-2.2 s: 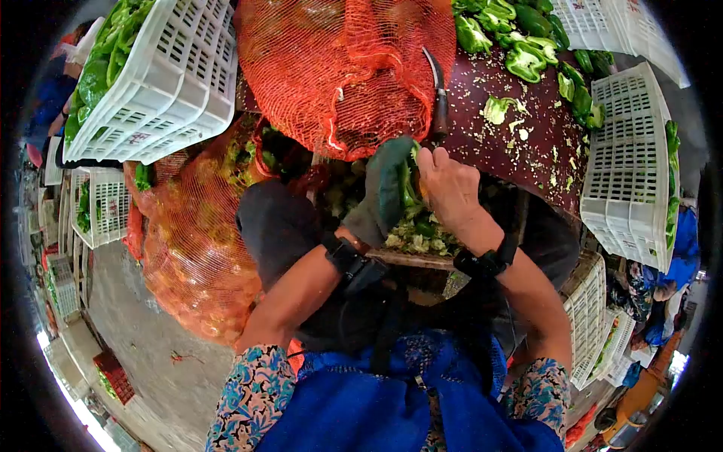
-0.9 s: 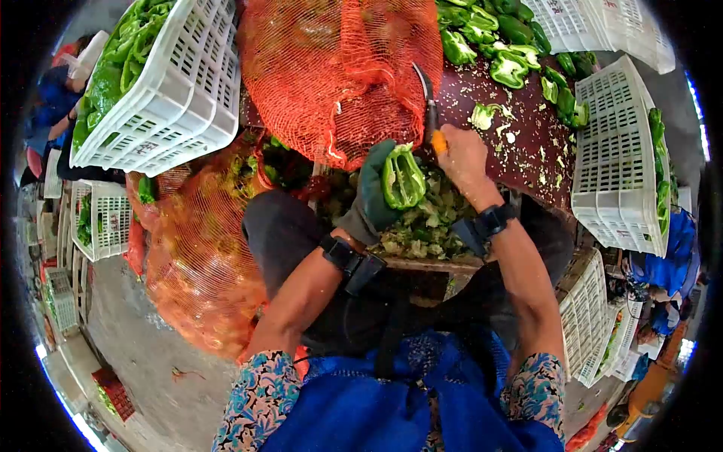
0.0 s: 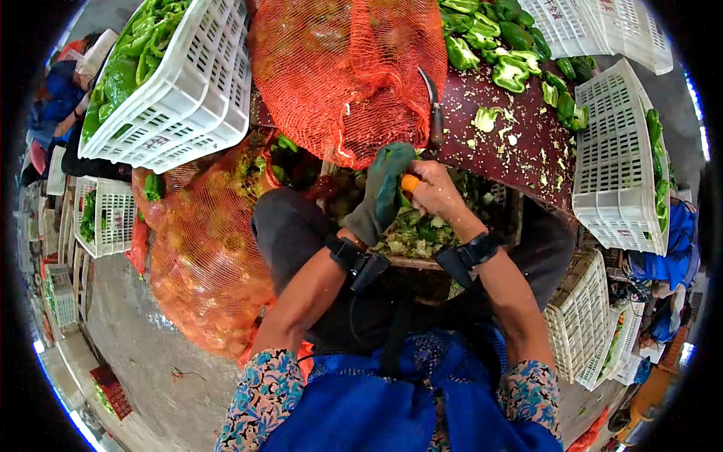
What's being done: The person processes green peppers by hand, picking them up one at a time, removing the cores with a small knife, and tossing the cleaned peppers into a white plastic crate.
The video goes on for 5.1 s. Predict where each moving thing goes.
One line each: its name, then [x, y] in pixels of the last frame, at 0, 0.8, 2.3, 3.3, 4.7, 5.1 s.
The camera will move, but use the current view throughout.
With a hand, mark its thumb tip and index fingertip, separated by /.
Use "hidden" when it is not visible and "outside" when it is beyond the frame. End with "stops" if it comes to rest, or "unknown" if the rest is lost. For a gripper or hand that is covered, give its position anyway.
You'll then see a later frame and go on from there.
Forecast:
long green pepper half: [404, 186] [406, 172] [412, 177] [408, 171] [530, 186] [669, 206]
left hand: [405, 159]/[408, 151] [379, 145]/[408, 143] [396, 150]/[412, 149] [386, 145]/[404, 137] [495, 265]/[507, 254] [454, 212]/[460, 207]
right hand: [406, 183]/[397, 179] [467, 158]/[464, 140] [434, 202]/[437, 205] [426, 215]/[421, 211] [546, 186]/[528, 169] [671, 214]/[669, 202]

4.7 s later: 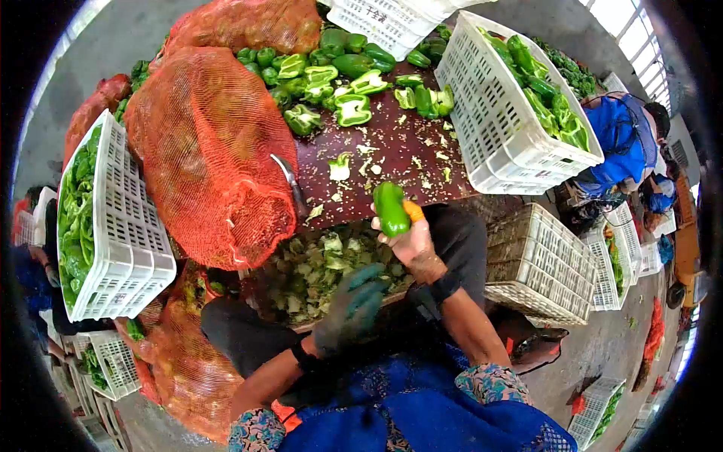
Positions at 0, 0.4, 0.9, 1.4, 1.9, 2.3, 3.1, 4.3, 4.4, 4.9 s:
long green pepper half: [391, 209] [556, 125] hidden hidden hidden hidden hidden hidden hidden hidden
wide green pepper half: [352, 110] [352, 110] [352, 110] [350, 109] [342, 127] [282, 235] [307, 258] [345, 265] [318, 255] [313, 260]
pale pepper core: [339, 168] [339, 168] [339, 168] [325, 240] hidden hidden hidden hidden hidden hidden
pale pepper core: hidden hidden hidden hidden hidden [289, 226] [315, 242] [345, 161] stops
left hand: [376, 297]/[384, 283] [331, 269]/[337, 260] [339, 272]/[341, 261] [329, 264]/[329, 253] [311, 247]/[318, 249] [254, 238]/[267, 219] [276, 245]/[296, 234] [333, 272]/[316, 244] [311, 254]/[309, 240] [298, 250]/[306, 236]
right hand: [406, 200]/[382, 196] [563, 131]/[556, 120] [368, 162]/[369, 144] [358, 113]/[356, 94] [342, 127]/[344, 119] [291, 234]/[293, 232] [313, 247]/[304, 234] [357, 246]/[344, 245] [338, 247]/[330, 244] [317, 259]/[312, 250]

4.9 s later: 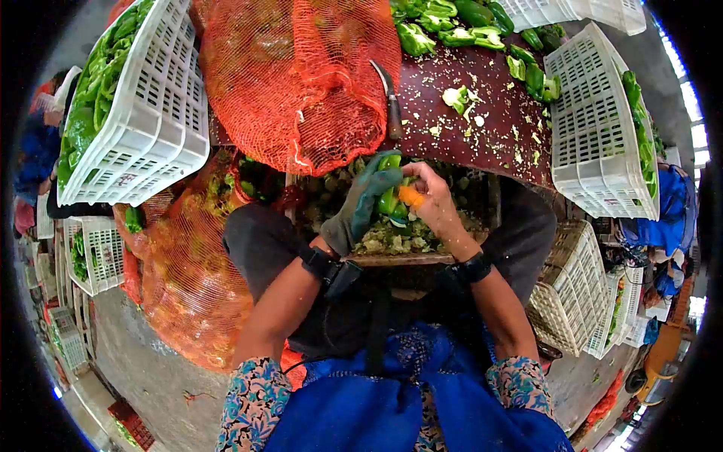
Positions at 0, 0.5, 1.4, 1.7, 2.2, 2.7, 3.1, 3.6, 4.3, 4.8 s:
wide green pepper half: [392, 190] [395, 198] [386, 197] [389, 200] [396, 193] [390, 202] [373, 165] [395, 192] [424, 178] [451, 178]
left hand: [393, 173]/[400, 160] [401, 179]/[406, 170] [380, 173]/[406, 160] [382, 179]/[397, 175] [379, 173]/[407, 161] [387, 175]/[401, 168] [393, 172]/[368, 143] [374, 174]/[383, 168] [385, 178]/[375, 146] [387, 174]/[396, 161]
right hand: [404, 190]/[400, 179] [397, 194]/[388, 183] [416, 202]/[407, 184] [416, 190]/[411, 175] [443, 179]/[440, 164] [402, 180]/[406, 177] [452, 164]/[433, 167] [393, 217]/[399, 189] [441, 182]/[430, 166] [476, 177]/[458, 163]

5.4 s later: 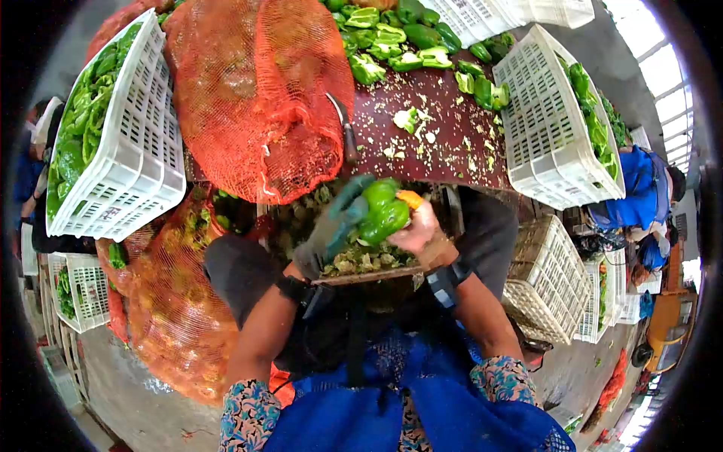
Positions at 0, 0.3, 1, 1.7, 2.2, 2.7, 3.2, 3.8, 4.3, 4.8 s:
wide green pepper half: [382, 211] [370, 206] [341, 172] [342, 180] [339, 180] [344, 184] [349, 176] [375, 186] [369, 196] [388, 189]
small curved knife: [347, 128] [347, 128] [367, 133] [366, 195] [370, 202] [380, 176] [376, 139] stops
left hand: [364, 203]/[369, 179] [363, 198]/[362, 181] [323, 164]/[341, 155] [326, 176]/[339, 163] [332, 179]/[341, 165] [323, 184]/[338, 168] [357, 190]/[348, 160] [343, 202]/[344, 168] [326, 185]/[328, 169] [349, 194]/[350, 182]
right hand: [398, 190]/[382, 189] [375, 175]/[364, 182] [371, 139]/[367, 140] [374, 223]/[378, 201] [371, 226]/[378, 206] [386, 198]/[390, 179] [371, 180]/[373, 160] [390, 189]/[389, 161] [380, 201]/[381, 170] [401, 191]/[405, 161]

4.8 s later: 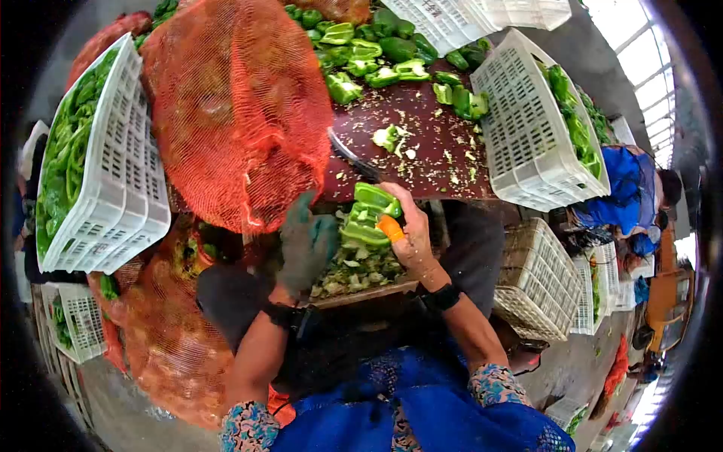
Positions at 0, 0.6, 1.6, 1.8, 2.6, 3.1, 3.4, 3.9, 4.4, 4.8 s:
wide green pepper half: [371, 215] [390, 227] hidden hidden hidden hidden hidden hidden hidden hidden
green pepper half: [461, 101] [461, 101] [461, 101] [461, 96] [345, 195] [341, 243] [349, 242] [337, 228] [348, 235] [385, 213]
pale pepper core: hidden hidden hidden hidden [342, 184] [349, 222] [361, 194] [364, 145] [341, 168] [341, 168]
left hand: [332, 221]/[332, 208] [334, 221]/[330, 206] [351, 240]/[351, 224] [351, 246]/[351, 233] [329, 195]/[329, 174] [353, 246]/[345, 206] [339, 217]/[353, 208] [319, 202]/[337, 193] [333, 216]/[344, 201] [353, 225]/[358, 208]
right hand: [384, 216]/[386, 186] [397, 232]/[403, 201] [469, 114]/[477, 105] [455, 101]/[474, 95] [347, 218]/[351, 190] [360, 228]/[341, 204] [356, 200]/[350, 191] [362, 155]/[369, 140] [366, 224]/[337, 235] [387, 219]/[397, 198]

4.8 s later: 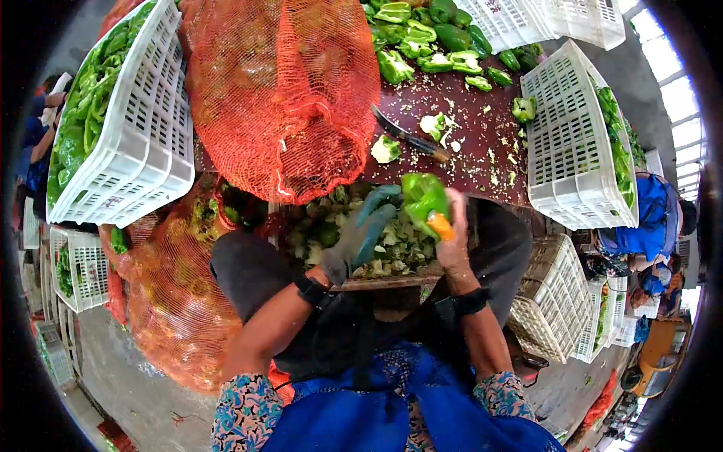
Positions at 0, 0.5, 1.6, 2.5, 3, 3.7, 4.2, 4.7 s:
green pepper half: [426, 203] [434, 186] [400, 209] [379, 204] [383, 224] [371, 202] [372, 208] [366, 212]
left hand: [391, 211]/[399, 194] [389, 210]/[395, 196] [372, 195]/[393, 188] [382, 203]/[384, 188] [371, 200]/[384, 197] [370, 202]/[365, 179] [374, 207]/[370, 183] [345, 188]/[365, 164]
right hand: [427, 210]/[440, 190] [440, 197]/[455, 176] [424, 192]/[399, 184] [390, 214]/[382, 206] [406, 186]/[402, 182] [378, 215]/[383, 208] [376, 220]/[378, 211] [395, 244]/[399, 237]

